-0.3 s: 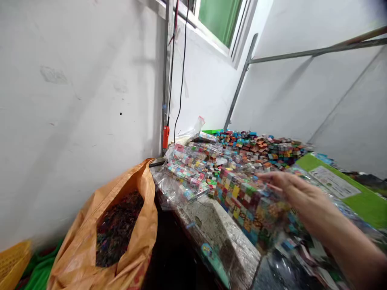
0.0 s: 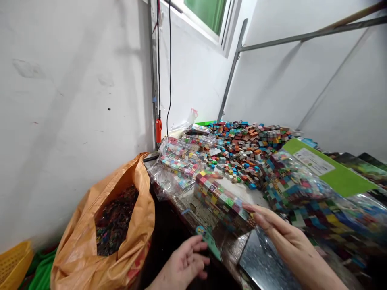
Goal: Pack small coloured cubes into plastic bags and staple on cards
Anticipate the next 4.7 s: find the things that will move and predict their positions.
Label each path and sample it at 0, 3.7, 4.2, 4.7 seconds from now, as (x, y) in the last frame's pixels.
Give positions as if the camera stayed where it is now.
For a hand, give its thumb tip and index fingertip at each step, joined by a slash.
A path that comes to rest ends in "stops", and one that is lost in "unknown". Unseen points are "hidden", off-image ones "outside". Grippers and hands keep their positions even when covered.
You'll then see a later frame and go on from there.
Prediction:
small packet of blue and green toy pieces: hidden (109, 232) (107, 226) (155, 247)
left hand: (201, 261)/(203, 238) (112, 228)/(114, 218) (101, 229)/(111, 218) (151, 248)/(164, 232)

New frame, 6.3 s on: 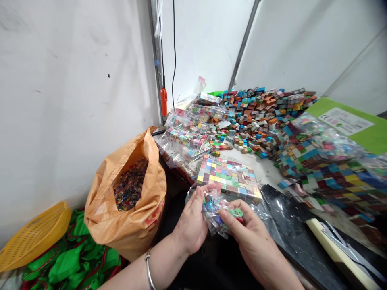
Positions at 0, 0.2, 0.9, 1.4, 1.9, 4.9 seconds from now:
small packet of blue and green toy pieces: (229, 214) (242, 211) (235, 211) (230, 209) (230, 208) (286, 195)
small packet of multicoloured toy pieces: (209, 205) (206, 204) (212, 204) (207, 201) (207, 206) (158, 154)
left hand: (199, 187)/(213, 186) (198, 188)/(213, 185) (226, 208)/(221, 193) (218, 203)/(211, 190) (214, 201)/(217, 189) (161, 156)/(160, 157)
right hand: (226, 210)/(228, 213) (241, 206)/(242, 207) (234, 204)/(232, 195) (227, 207)/(227, 199) (222, 207)/(225, 195) (278, 191)/(280, 189)

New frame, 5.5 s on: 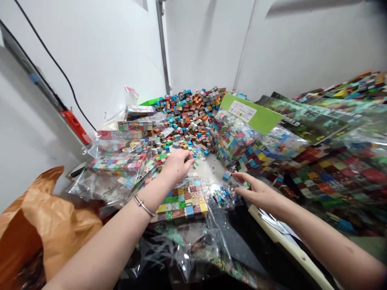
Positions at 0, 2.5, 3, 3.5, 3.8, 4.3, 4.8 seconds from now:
small packet of blue and green toy pieces: (221, 196) (208, 160) (208, 155) (210, 182) (187, 215) (194, 252) (192, 262)
right hand: (237, 188)/(232, 176) (206, 157)/(208, 159) (205, 156)/(207, 158) (202, 177)/(200, 176) (182, 223)/(179, 205) (199, 238)/(193, 221) (206, 240)/(201, 228)

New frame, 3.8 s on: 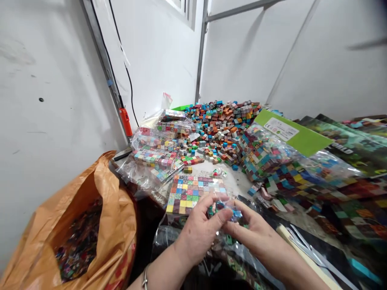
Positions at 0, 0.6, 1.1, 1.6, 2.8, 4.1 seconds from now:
small packet of blue and green toy pieces: (227, 211) (232, 244) (232, 251) (219, 246) (163, 214) (170, 258)
small packet of multicoloured toy pieces: (218, 172) (218, 172) (218, 172) (218, 172) hidden (201, 238)
left hand: (231, 212)/(226, 193) (212, 215)/(219, 211) (201, 213)/(212, 213) (222, 233)/(218, 218) (177, 214)/(168, 205) (183, 274)/(171, 234)
right hand: (222, 217)/(216, 203) (236, 235)/(226, 220) (244, 236)/(237, 227) (230, 234)/(222, 226) unknown

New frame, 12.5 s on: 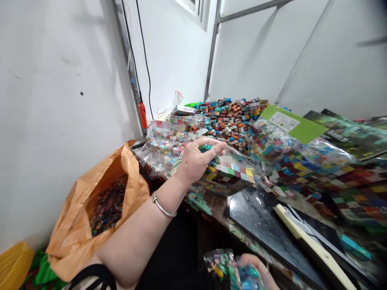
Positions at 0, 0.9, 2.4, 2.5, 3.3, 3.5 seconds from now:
clear bag with block of coloured cubes: (229, 169) (208, 176) (190, 180) (191, 180) (190, 176) (194, 175)
small packet of blue and green toy pieces: hidden hidden (209, 178) (207, 178) (200, 175) (204, 172)
small packet of green and yellow toy pieces: (204, 150) (178, 184) (167, 204) (168, 203) (162, 195) (163, 192)
left hand: (224, 146)/(223, 149) (195, 172)/(196, 174) (187, 191)/(188, 196) (189, 191)/(190, 196) (180, 182)/(183, 187) (181, 179)/(184, 184)

